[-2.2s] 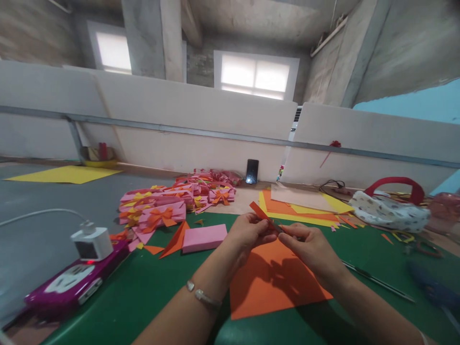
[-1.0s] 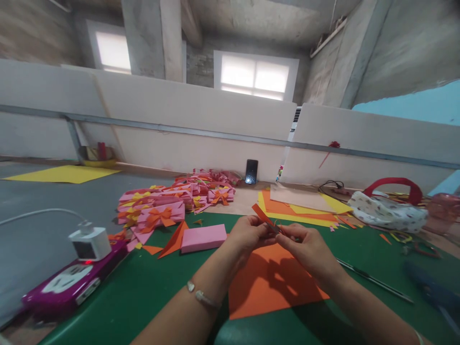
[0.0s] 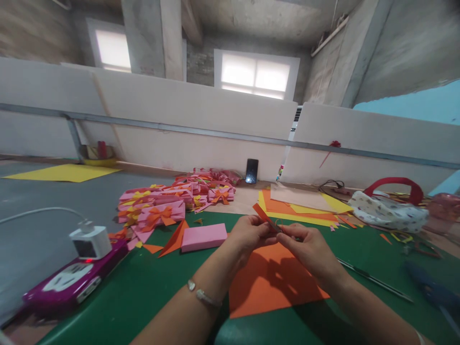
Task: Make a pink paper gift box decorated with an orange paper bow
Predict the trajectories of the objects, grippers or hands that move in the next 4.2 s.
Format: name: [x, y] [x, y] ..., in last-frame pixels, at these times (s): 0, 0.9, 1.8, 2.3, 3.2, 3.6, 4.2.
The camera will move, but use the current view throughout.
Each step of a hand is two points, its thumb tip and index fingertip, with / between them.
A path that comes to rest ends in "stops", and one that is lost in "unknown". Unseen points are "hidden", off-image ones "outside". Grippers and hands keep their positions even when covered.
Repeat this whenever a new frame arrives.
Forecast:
left hand: [278, 225]/[280, 225] [272, 225]/[270, 219] [271, 222]/[274, 220] [270, 222]/[273, 221] [282, 225]/[278, 227] stops

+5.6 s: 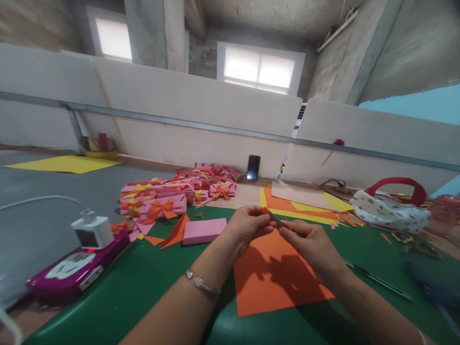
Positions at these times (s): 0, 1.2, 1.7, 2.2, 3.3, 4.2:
orange paper strip: [272, 218] [274, 220] [274, 220] [274, 221] [276, 222] [311, 262]
small pink-handled cutter: [284, 226] [284, 226] [284, 226] [284, 226] [284, 227] [336, 231]
right hand: [280, 229]/[274, 225] [279, 231]/[272, 223] [279, 231]/[272, 222] [279, 231]/[272, 222] [279, 229]/[272, 221] [314, 227]/[312, 223]

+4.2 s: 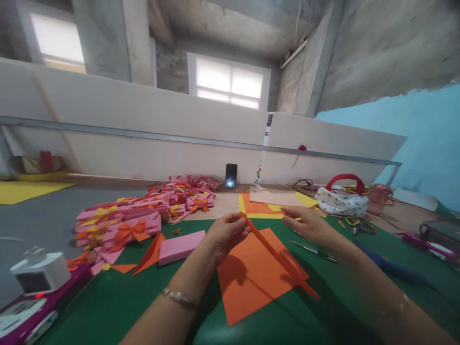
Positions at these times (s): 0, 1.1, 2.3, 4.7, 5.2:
orange paper strip: [279, 257] [277, 261] [265, 258] [284, 286] [292, 298]
blue hot glue gun: [385, 264] [385, 264] [385, 264] [381, 316] [350, 310]
small pink-handled cutter: [296, 226] [309, 237] stops
left hand: [248, 220]/[244, 218] [277, 250]/[279, 245] [263, 235]/[261, 234] [281, 286]/[281, 299] [292, 298]/[297, 306]
right hand: [281, 226]/[280, 223] [274, 259]/[270, 276] [294, 341]/outside outside/[374, 316] [360, 332]/[353, 335]

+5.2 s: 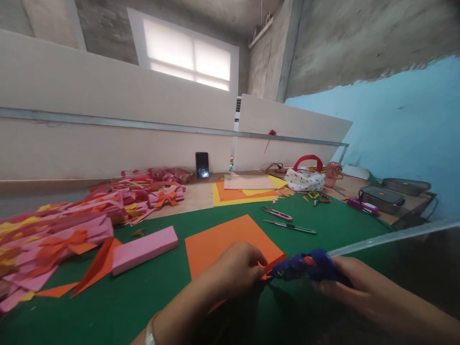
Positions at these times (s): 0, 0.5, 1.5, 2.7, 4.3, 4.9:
orange paper strip: [264, 270] [255, 285] [266, 278] [267, 279] [268, 277] [273, 270]
blue hot glue gun: [310, 267] [303, 267] [319, 250] [315, 247] hidden [335, 224]
left hand: [264, 271]/[269, 276] [264, 279]/[272, 276] [262, 280]/[272, 278] [256, 282]/[271, 280] [259, 280]/[272, 282] [266, 276]/[273, 290]
right hand: [317, 283]/[312, 286] [313, 282]/[311, 286] [325, 261]/[323, 264] [322, 259]/[315, 258] unknown

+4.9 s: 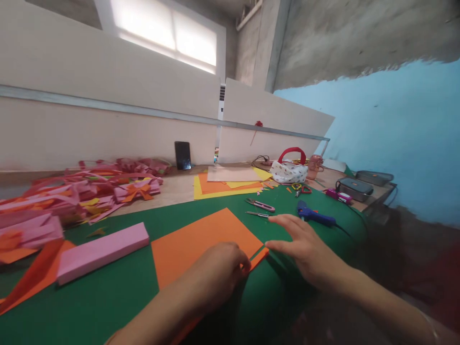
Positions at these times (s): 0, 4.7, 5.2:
orange paper strip: [252, 264] [204, 206] [206, 206]
blue hot glue gun: [313, 215] hidden [246, 220]
left hand: [245, 271]/[251, 284] [195, 219]/[209, 209] [199, 219]/[213, 211]

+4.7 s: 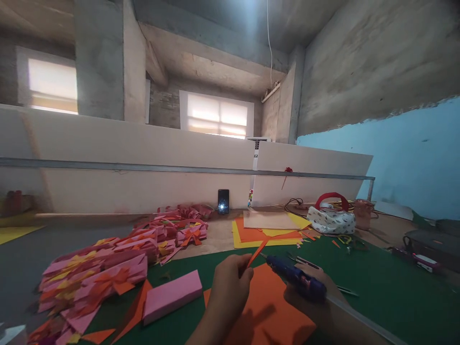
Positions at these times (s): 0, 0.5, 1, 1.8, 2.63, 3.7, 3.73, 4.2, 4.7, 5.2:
orange paper strip: [254, 257] [256, 258] [256, 274] [256, 281] [264, 293] [273, 279] [273, 279] [276, 285] [269, 274] [270, 277]
blue hot glue gun: hidden [297, 279] [295, 294] [298, 306] [301, 247] [299, 251] [300, 251] [303, 254] [311, 278] [319, 302]
left hand: [247, 271]/[257, 261] [252, 272]/[262, 264] [263, 264]/[261, 273] [264, 269]/[269, 269] [274, 287]/[276, 273] [277, 281]/[277, 277] [277, 281]/[277, 279] [285, 288]/[279, 298] [272, 287]/[279, 272] [275, 294]/[285, 275]

